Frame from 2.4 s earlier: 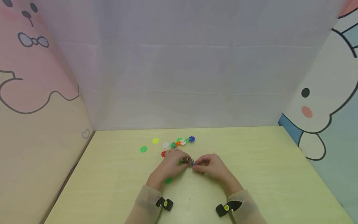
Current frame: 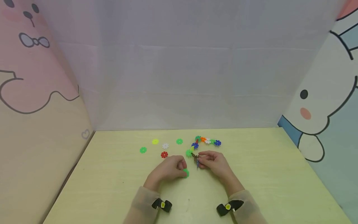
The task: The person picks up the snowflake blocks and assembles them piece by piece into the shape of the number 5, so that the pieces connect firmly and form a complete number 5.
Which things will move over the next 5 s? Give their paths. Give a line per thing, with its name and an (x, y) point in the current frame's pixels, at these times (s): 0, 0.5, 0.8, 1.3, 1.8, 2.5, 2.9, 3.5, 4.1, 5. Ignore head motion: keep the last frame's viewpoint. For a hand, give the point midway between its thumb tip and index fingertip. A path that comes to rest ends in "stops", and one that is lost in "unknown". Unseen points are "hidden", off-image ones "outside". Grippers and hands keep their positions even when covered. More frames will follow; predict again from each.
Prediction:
green snowflake block: (186, 173) (194, 168) (194, 170) (196, 172) (198, 170) (199, 170) (199, 169) (198, 168) (200, 168) (205, 169)
left hand: (185, 173) (192, 169) (192, 170) (195, 172) (196, 171) (197, 171) (197, 170) (196, 169) (198, 169) (199, 173)
right hand: (198, 157) (198, 158) (198, 158) (198, 158) (197, 157) (197, 157) (196, 158) (196, 160) (199, 157) (205, 168)

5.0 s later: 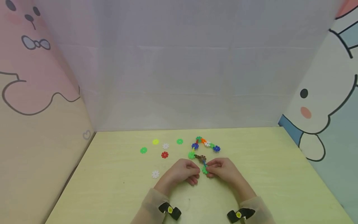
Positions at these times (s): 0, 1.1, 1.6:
left hand: (199, 172) (154, 175) (156, 174)

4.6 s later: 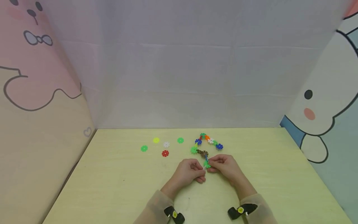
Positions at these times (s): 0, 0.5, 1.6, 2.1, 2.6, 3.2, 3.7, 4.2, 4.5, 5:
left hand: (204, 173) (204, 173) (205, 172) (206, 172) (189, 160) (162, 151) (165, 153) (166, 157) stops

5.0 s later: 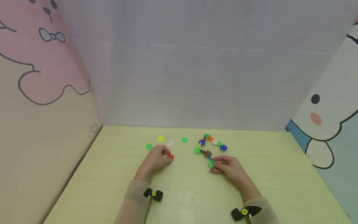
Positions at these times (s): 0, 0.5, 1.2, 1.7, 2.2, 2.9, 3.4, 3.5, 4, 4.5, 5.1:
multicolored snowflake block chain: (203, 152) (203, 152) (203, 151) (203, 151) (203, 151) (202, 151) (203, 151) (203, 151) (203, 151) (196, 156) (197, 153)
red snowflake block: (171, 157) (180, 160) (203, 171) (205, 172) (207, 174) (208, 173) (208, 172) (208, 173) (208, 172) (211, 176) (210, 171)
left hand: (170, 158) (179, 162) (200, 174) (203, 175) (207, 177) (206, 175) (206, 174) (206, 174) (206, 173) (209, 178) (207, 174)

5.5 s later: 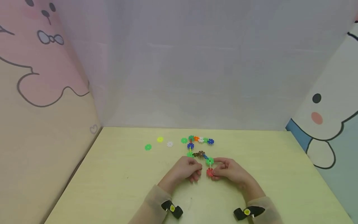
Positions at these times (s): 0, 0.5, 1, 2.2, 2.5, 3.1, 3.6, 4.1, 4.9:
green snowflake block: (184, 141) (184, 141) (184, 141) (203, 168) (203, 172) (206, 175) (207, 176) (206, 174) (205, 173)
left hand: (200, 168) (180, 146) (183, 141) (200, 171) (202, 175) (204, 179) (205, 181) (204, 180) (203, 179)

